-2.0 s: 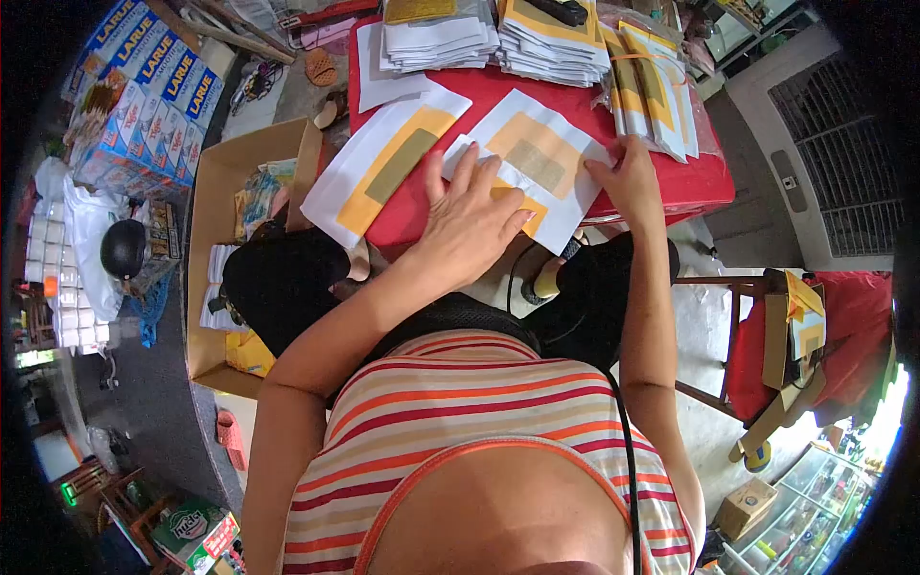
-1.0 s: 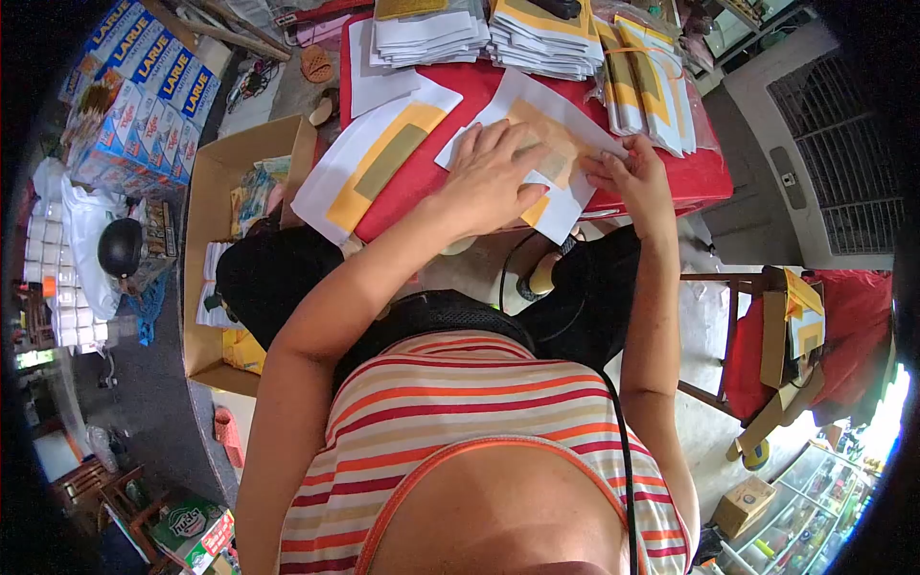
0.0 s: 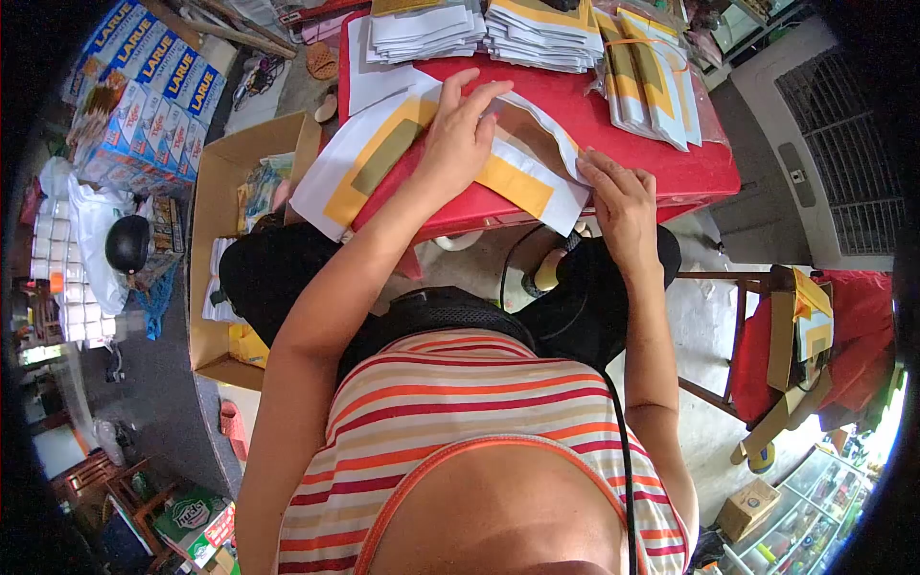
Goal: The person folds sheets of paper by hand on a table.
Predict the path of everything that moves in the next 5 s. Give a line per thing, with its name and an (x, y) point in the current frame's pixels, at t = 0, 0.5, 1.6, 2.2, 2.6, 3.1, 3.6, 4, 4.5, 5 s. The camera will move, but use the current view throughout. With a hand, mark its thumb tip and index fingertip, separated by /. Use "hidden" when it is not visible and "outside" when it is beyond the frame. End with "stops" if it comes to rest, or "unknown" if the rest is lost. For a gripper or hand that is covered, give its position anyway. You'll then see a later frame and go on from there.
white paper sheet with orange and gold square: (523, 161) (526, 162) (525, 158) (522, 161) (523, 160) (523, 158) (525, 162) (533, 158) (556, 146) outside
left hand: (486, 114)/(506, 76) (484, 111)/(498, 102) (483, 127)/(489, 117) (494, 129)/(505, 103) (490, 122)/(489, 108) (491, 124)/(494, 105) (490, 131)/(506, 111) (503, 178)/(511, 135) (486, 142)/(493, 131) outside
right hand: (596, 185)/(585, 161) (602, 183)/(593, 157) (603, 185)/(587, 155) (595, 173)/(579, 141) (574, 146)/(552, 108) (600, 219)/(603, 161) (555, 225)/(542, 178) (584, 214)/(563, 184) (622, 164)/(612, 147) outside

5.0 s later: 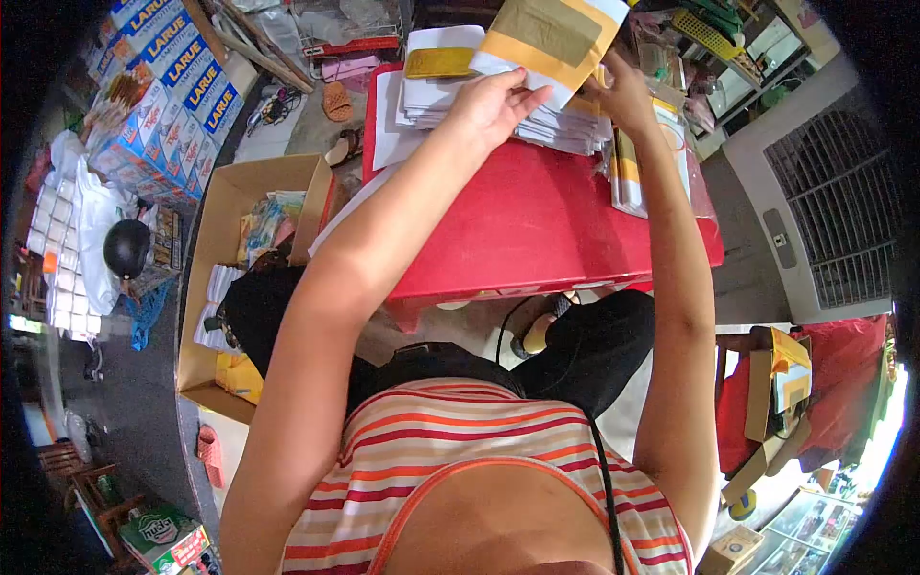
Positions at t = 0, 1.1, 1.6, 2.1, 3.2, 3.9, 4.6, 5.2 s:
white paper sheet with orange and gold square: (546, 34) (556, 97) stops
folded bundle of white and gold paper sheets: (349, 210) (349, 210) (397, 228) (446, 236) (466, 228) (469, 231) (473, 227) (475, 226)
left hand: (522, 68)/(526, 62) (545, 117)/(559, 120) (356, 248)/(362, 234) (446, 276)/(437, 249) (479, 270)/(477, 251) (483, 271)/(482, 252) (483, 269)/(483, 251) (495, 271)/(486, 248)
right hand: (580, 71)/(591, 53) (585, 82)/(594, 64) (518, 243)/(520, 225) (472, 294)/(492, 267) (482, 297)/(510, 265) (506, 279)/(510, 267) (512, 273)/(512, 266) (491, 290)/(510, 266)

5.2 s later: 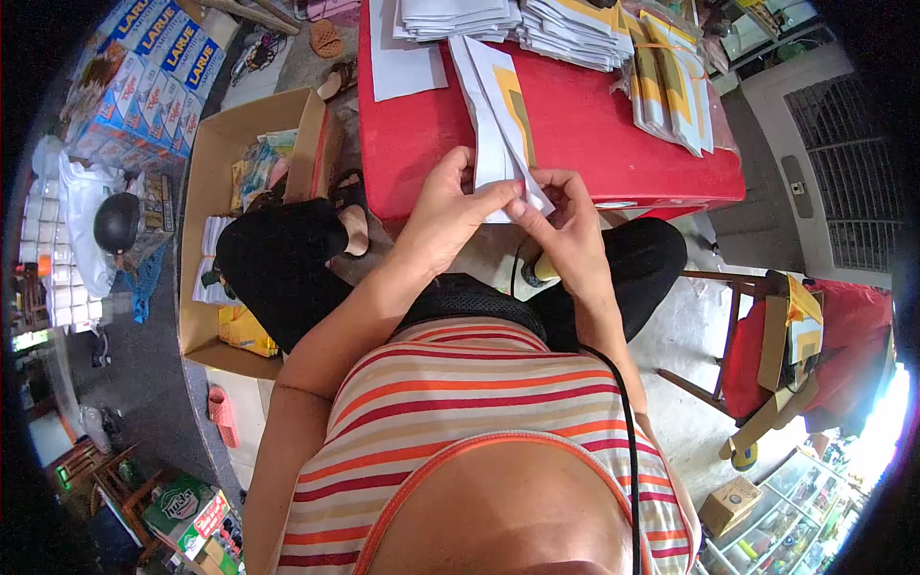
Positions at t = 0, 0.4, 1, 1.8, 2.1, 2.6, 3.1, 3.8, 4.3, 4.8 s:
right hand: (510, 204)/(529, 179) (526, 192)/(529, 179) (502, 231)/(526, 174) (542, 200)/(552, 174) (539, 201)/(552, 171) (540, 207)/(533, 176) (535, 201)/(552, 203) (538, 201)/(537, 182) (535, 205)/(537, 190) (534, 198)/(550, 199)

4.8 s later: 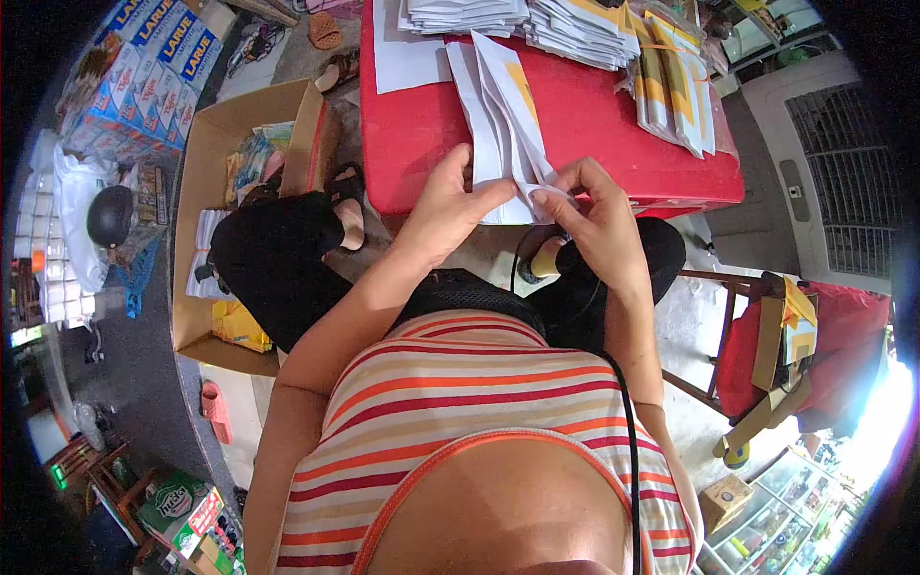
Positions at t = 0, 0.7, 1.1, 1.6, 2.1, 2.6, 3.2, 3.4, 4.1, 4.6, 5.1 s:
folded bundle of white and gold paper sheets: (499, 126) (500, 128) (501, 128) (502, 129) (498, 128) (495, 127) (486, 131) (481, 127) (495, 140) (486, 140) (455, 144)
white paper sheet with orange and gold square: hidden hidden hidden hidden hidden hidden (519, 112) (513, 108) (550, 114) (554, 125) (521, 136)
left hand: (511, 183)/(507, 156) (511, 184)/(506, 157) (513, 182)/(510, 156) (516, 184)/(510, 154) (514, 181)/(508, 155) (501, 160)/(504, 157) (522, 176)/(501, 150) (520, 176)/(501, 151) (513, 180)/(496, 155) (486, 177)/(463, 145) (491, 235)/(486, 169)
right hand: (539, 195)/(555, 197) (540, 197)/(547, 186) (542, 199)/(563, 199) (551, 199)/(547, 169) (547, 204)/(541, 190) (522, 202)/(535, 190) (486, 236)/(543, 148) (502, 209)/(518, 159) (572, 192)/(567, 168) (584, 217)/(566, 178) (566, 215)/(551, 193)

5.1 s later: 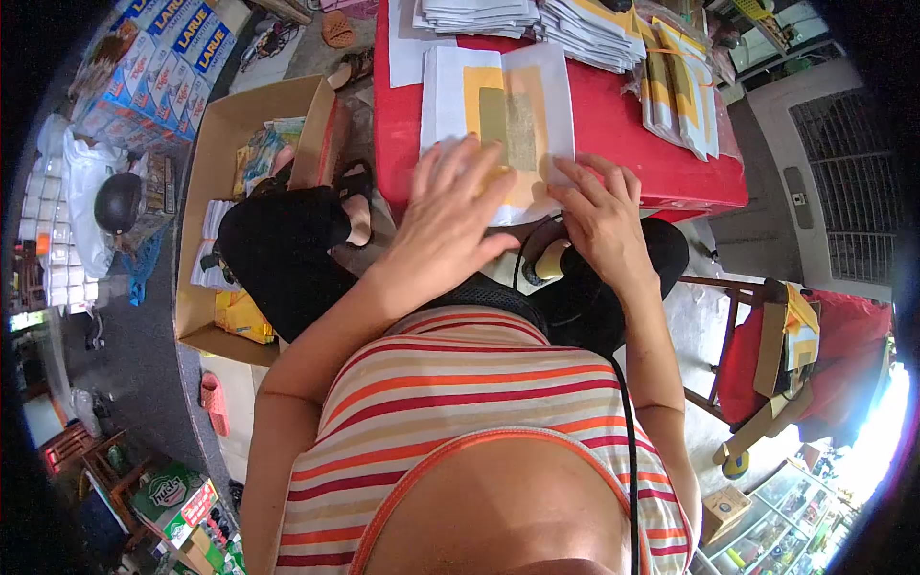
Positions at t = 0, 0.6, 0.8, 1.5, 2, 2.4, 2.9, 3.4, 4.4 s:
folded bundle of white and gold paper sheets: (467, 126) (463, 124) (440, 118) (430, 105) stops
white paper sheet with orange and gold square: (529, 132) (516, 137) (505, 139) (512, 125) stops
left hand: (498, 227)/(494, 161) (457, 229)/(477, 199) (425, 237)/(420, 186) (452, 154)/(443, 142) (457, 149)/(449, 116) (536, 230)/(540, 178) (529, 230)/(539, 176) (530, 230)/(543, 176) (544, 216)/(548, 169)
right hand: (571, 210)/(558, 188) (577, 209)/(571, 192) (579, 210)/(571, 191) (578, 167)/(588, 170) (570, 146)/(587, 155) (577, 158)/(595, 165) (574, 163)/(590, 165) (574, 164)/(592, 167) (545, 91)/(581, 87)

